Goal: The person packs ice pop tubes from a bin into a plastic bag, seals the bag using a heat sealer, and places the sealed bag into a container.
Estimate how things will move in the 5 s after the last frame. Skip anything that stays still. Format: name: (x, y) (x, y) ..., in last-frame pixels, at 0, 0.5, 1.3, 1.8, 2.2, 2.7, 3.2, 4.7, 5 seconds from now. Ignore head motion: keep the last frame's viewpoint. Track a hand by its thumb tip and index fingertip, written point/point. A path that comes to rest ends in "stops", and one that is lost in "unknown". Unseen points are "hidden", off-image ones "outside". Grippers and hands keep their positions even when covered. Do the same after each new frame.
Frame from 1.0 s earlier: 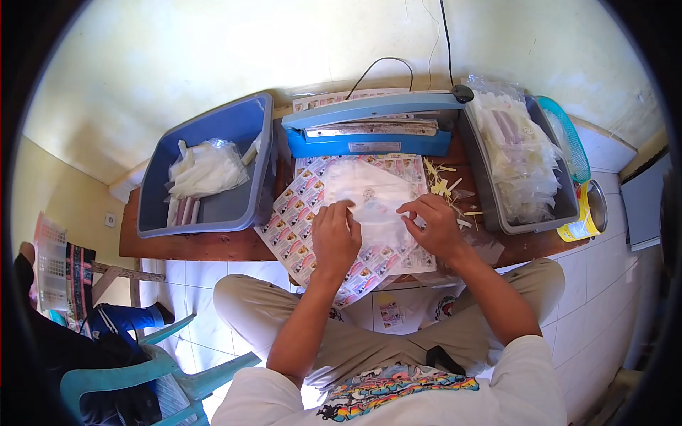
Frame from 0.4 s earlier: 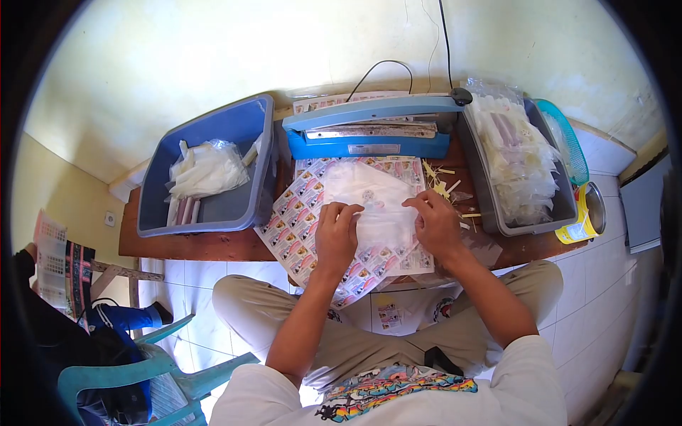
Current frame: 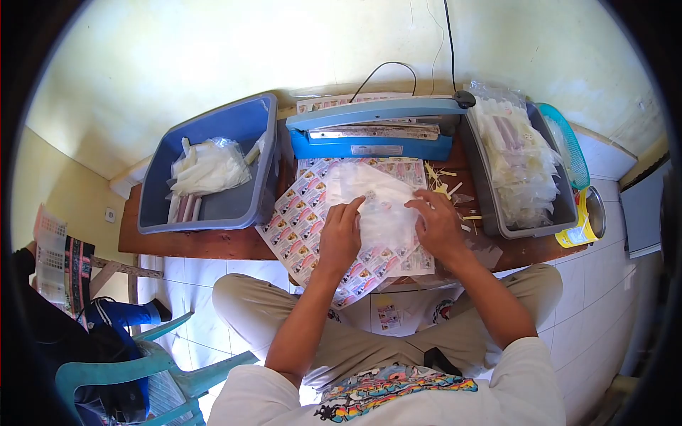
pale ice pop tube: hidden hidden hidden hidden (262, 199) (262, 199) (263, 205) (239, 151) (328, 174)
left hand: (358, 219)/(363, 201) (345, 225)/(354, 208) (370, 232)/(372, 218) (267, 201)/(272, 182) (191, 175)/(194, 160) (218, 196)/(228, 180) (219, 201)/(228, 186) (234, 153)/(237, 151) (318, 185)/(314, 180)
right hand: (422, 214)/(412, 204) (422, 210)/(416, 204) (425, 234)/(412, 206) (332, 210)/(323, 189) (220, 155)/(217, 139) (253, 181)/(252, 174) (263, 183)/(262, 183) (243, 162)/(237, 142) (329, 186)/(327, 161)

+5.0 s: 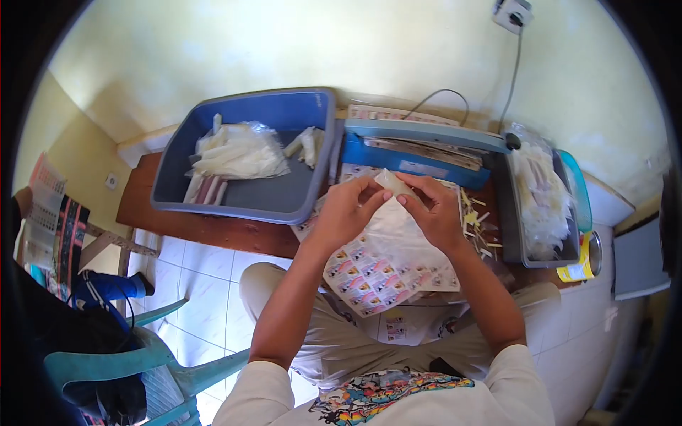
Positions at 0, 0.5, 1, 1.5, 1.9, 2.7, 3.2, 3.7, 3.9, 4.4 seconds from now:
clear plastic bag: (405, 236) (405, 236) (416, 244) (423, 234) (420, 230) (421, 229) (421, 226) (425, 224) (413, 218) (413, 218)
pale ice pop tube: (396, 186) (440, 235) (450, 250) (442, 246) (436, 232) (426, 213) (426, 213) (426, 213) (426, 213) hidden
left hand: (390, 196)/(382, 189) (417, 256)/(419, 241) (424, 235)/(421, 236) (435, 245)/(433, 239) (429, 253)/(433, 224) (419, 250)/(430, 224) (409, 250)/(421, 233) (421, 241)/(422, 219) (391, 214)/(395, 197) (265, 171)/(266, 160)
right hand: (399, 198)/(399, 174) (440, 243)/(441, 226) (453, 256)/(454, 244) (440, 250)/(447, 241) (442, 254)/(447, 242) (441, 253)/(445, 241) (435, 241)/(436, 227) (440, 246)/(441, 221) (431, 243)/(435, 215) (320, 184)/(315, 154)

